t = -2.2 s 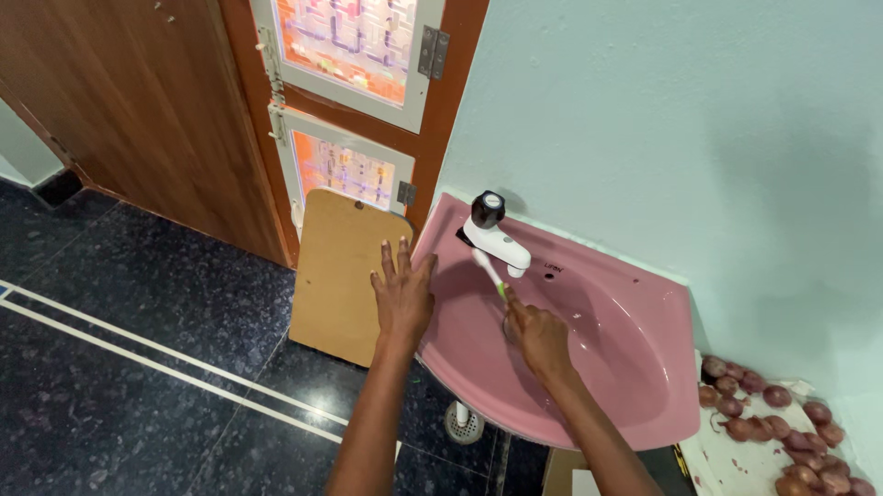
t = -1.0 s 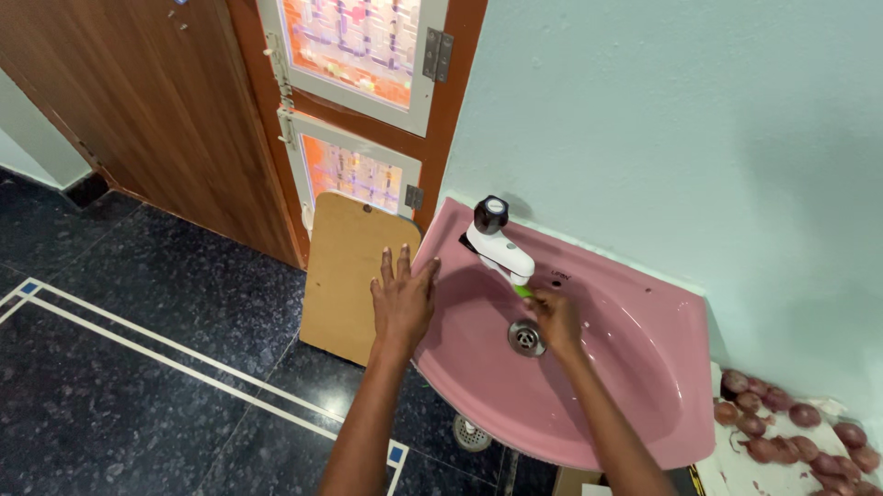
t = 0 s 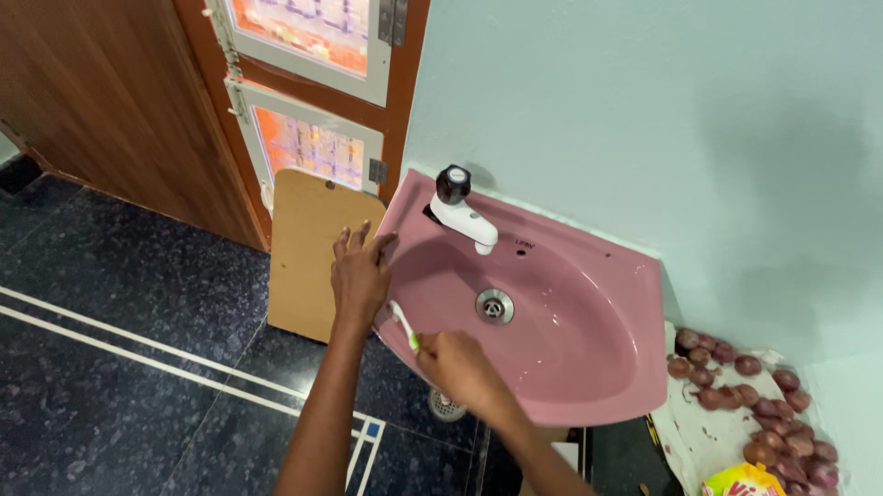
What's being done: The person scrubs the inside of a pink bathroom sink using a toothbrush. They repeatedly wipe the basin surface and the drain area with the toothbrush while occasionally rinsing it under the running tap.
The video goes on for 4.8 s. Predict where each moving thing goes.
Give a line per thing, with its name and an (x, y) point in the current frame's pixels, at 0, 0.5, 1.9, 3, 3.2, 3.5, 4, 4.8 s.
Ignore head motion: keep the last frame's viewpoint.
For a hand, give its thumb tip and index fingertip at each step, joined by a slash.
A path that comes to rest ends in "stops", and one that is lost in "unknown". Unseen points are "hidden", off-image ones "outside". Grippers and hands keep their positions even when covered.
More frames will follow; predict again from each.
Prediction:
white and green toothbrush: (407, 328) (422, 342) (597, 373) (551, 296) (552, 299) (539, 298) (550, 353) (541, 373)
left hand: (381, 254)/(393, 237) (381, 254)/(390, 236) (533, 443)/(515, 399) (560, 398)/(532, 385) (553, 394)/(529, 361) (542, 393)/(521, 357) (517, 389)/(509, 365) (498, 386)/(486, 386)
right hand: (420, 350)/(419, 354) (436, 362)/(428, 363) (622, 386)/(617, 385) (577, 298)/(576, 296) (579, 309)/(575, 304) (565, 307)/(563, 303) (570, 367)/(564, 356) (574, 391)/(565, 383)

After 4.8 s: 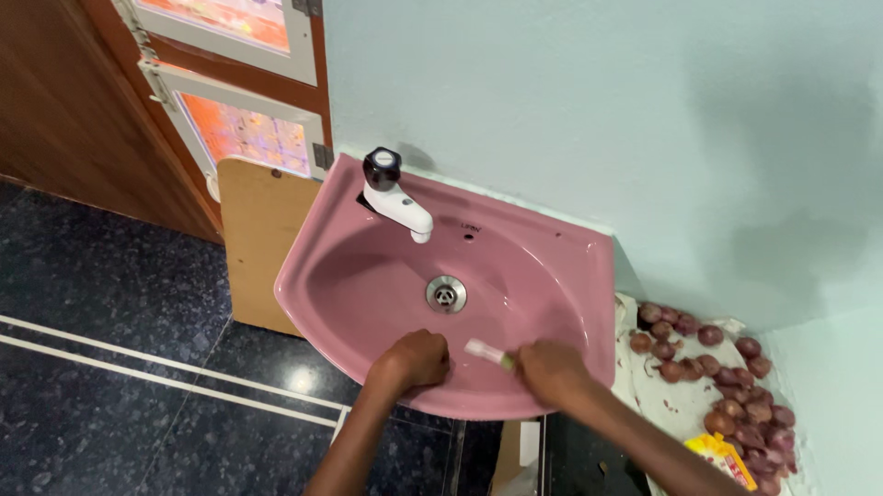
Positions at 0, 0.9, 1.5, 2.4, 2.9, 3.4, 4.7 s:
white and green toothbrush: (495, 355) (420, 348) (384, 298) (417, 256) (392, 235) (403, 273) (452, 267)
left hand: (449, 371)/(438, 371) (373, 341)/(373, 341) (388, 344)/(382, 346) (403, 360)/(408, 317) (411, 352)/(412, 312) (416, 354)/(412, 312) (418, 353)/(410, 310)
right hand: (527, 372)/(520, 365) (455, 358)/(442, 356) (415, 329)/(404, 316) (442, 265)/(448, 263) (430, 247)/(437, 243) (436, 266)/(430, 262) (476, 282)/(484, 278)

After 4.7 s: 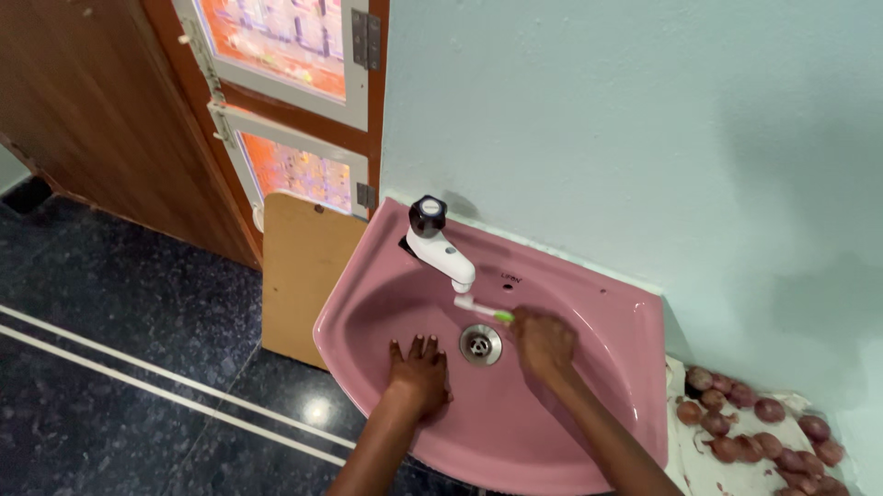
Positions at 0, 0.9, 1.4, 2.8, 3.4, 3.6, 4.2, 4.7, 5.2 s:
white and green toothbrush: (486, 310) (532, 292) (532, 314) (500, 309) (502, 312) (509, 327) (510, 316) (564, 344) (534, 293)
left hand: (447, 397)/(441, 351) (450, 401)/(441, 351) (477, 408)/(458, 341) (479, 397)/(466, 341) (467, 387)/(463, 335) (474, 400)/(456, 338) (479, 401)/(457, 335) (483, 395)/(475, 343) (492, 369)/(491, 320)
right hand: (510, 328)/(518, 324) (551, 318)/(557, 313) (557, 330)/(563, 333) (502, 309)/(497, 328) (504, 324)/(495, 343) (503, 355)/(490, 357) (509, 336)/(518, 344) (591, 350)/(591, 341) (565, 298)/(571, 299)

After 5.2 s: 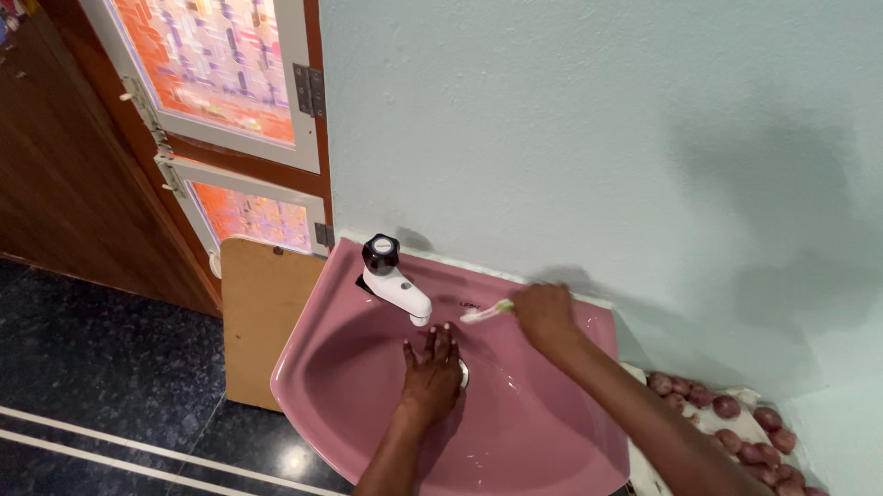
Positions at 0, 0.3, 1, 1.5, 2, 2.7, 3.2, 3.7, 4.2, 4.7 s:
white and green toothbrush: (490, 311) (517, 315) (487, 307) (428, 285) (441, 290) (505, 328) (537, 333) (585, 354) (585, 426) (589, 473)
left hand: (456, 391)/(451, 342) (458, 378)/(453, 336) (463, 358)/(462, 322) (443, 358)/(441, 315) (438, 352)/(439, 315) (451, 370)/(463, 340) (471, 397)/(496, 372) (475, 418)/(500, 384) outside/(559, 439) outside/(532, 433)
right hand: (519, 314)/(525, 314) (545, 307)/(548, 302) (511, 306)/(527, 298) (456, 297)/(446, 290) (459, 318)/(456, 297) (560, 373)/(561, 356) (542, 371)/(545, 356) (599, 384)/(599, 365) (613, 474)/(603, 440) outside/(620, 495)

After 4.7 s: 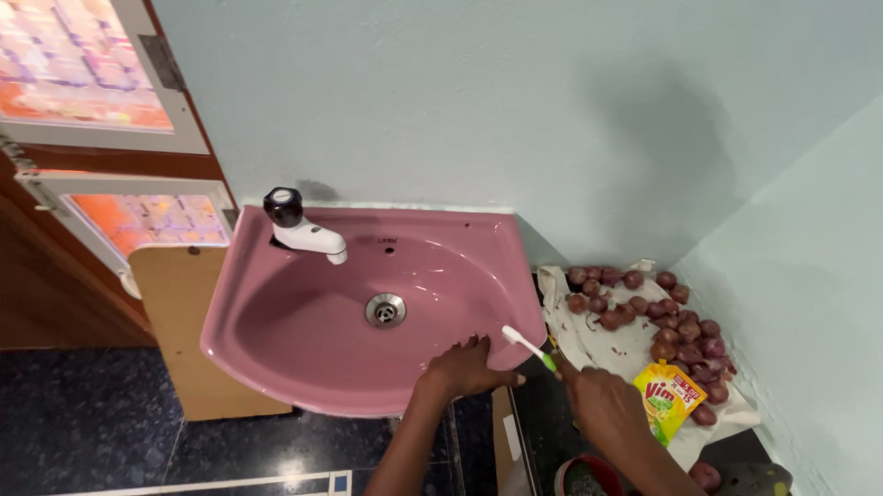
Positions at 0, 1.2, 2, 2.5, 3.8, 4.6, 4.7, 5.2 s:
white and green toothbrush: (531, 347) (517, 366) (331, 417) (252, 365) (270, 245) (279, 320) (289, 308) (266, 322)
left hand: (518, 386)/(482, 336) (447, 423)/(419, 407) (325, 421)/(317, 359) (237, 334)/(216, 291) (259, 289)/(249, 257) (222, 276)/(219, 261) (218, 273)/(218, 263) (244, 280)/(221, 274)
right hand: (572, 386)/(559, 356) (562, 407)/(541, 366) (366, 466)/(356, 425) (271, 394)/(275, 370) (275, 260)/(284, 256) (285, 329)/(296, 335) (295, 325)/(301, 338) (270, 341)/(280, 364)

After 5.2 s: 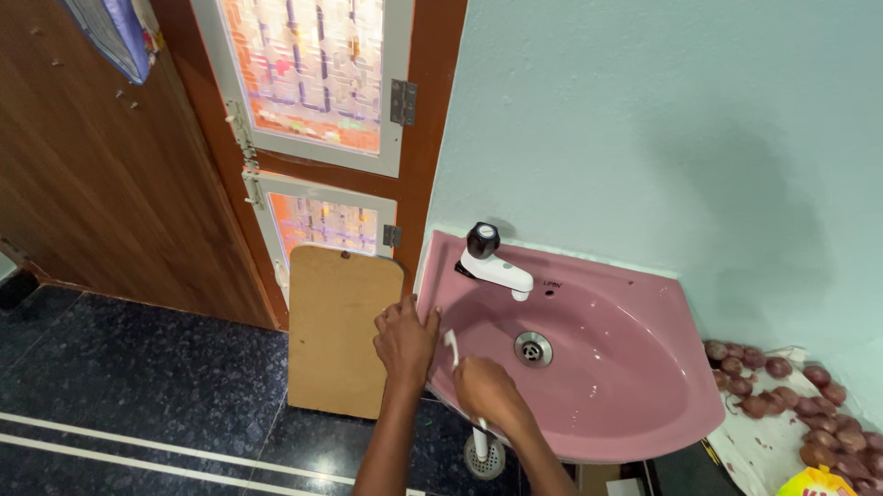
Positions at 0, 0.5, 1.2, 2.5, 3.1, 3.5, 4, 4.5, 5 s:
white and green toothbrush: (455, 354) (475, 386) (574, 426) (542, 363) (549, 364) (557, 353) (556, 374) (573, 374) (577, 354)
left hand: (437, 309)/(412, 299) (444, 335)/(408, 290) (440, 333)/(413, 288) (477, 377)/(450, 366) (547, 422)/(528, 377) (551, 416)/(530, 368) (541, 404)/(528, 364) (538, 402)/(530, 366) (533, 399)/(527, 363)
right hand: (460, 373)/(465, 397) (487, 402)/(498, 416) (596, 453)/(603, 454) (573, 384)/(562, 375) (573, 380)/(567, 372) (575, 370)/(575, 363) (573, 390)/(576, 391) (603, 376)/(610, 375) (601, 359)/(603, 355)

